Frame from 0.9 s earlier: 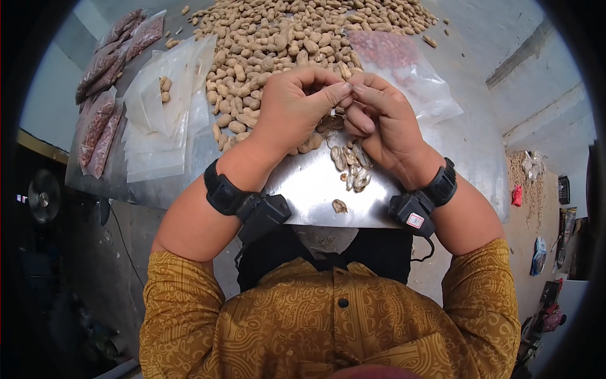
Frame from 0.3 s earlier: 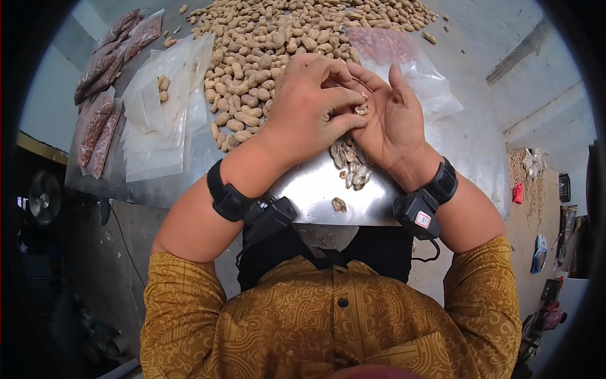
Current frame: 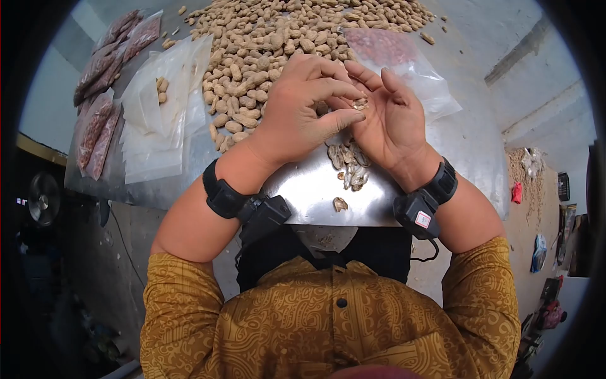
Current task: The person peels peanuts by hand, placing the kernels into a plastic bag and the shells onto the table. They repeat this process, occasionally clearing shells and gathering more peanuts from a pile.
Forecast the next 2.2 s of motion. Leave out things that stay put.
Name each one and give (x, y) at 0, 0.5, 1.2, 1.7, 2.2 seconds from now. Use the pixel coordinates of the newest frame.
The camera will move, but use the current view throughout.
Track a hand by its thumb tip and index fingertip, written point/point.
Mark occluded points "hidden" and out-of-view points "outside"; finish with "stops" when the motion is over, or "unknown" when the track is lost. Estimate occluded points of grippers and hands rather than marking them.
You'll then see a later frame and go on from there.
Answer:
clear plastic bag of peanut kernels: (400, 64) (400, 64) (382, 55) (373, 102) (364, 99)
peanut kernels: hidden (338, 75) (311, 63) hidden hidden
left hand: (349, 116)/(355, 96) (340, 93)/(340, 69) (320, 72)/(316, 46) (266, 42)/(293, 33) (303, 55)/(306, 38)
right hand: (381, 72)/(353, 67) (447, 135)/(447, 143) (438, 82)/(419, 74) (353, 62)/(337, 54) (345, 58)/(344, 51)

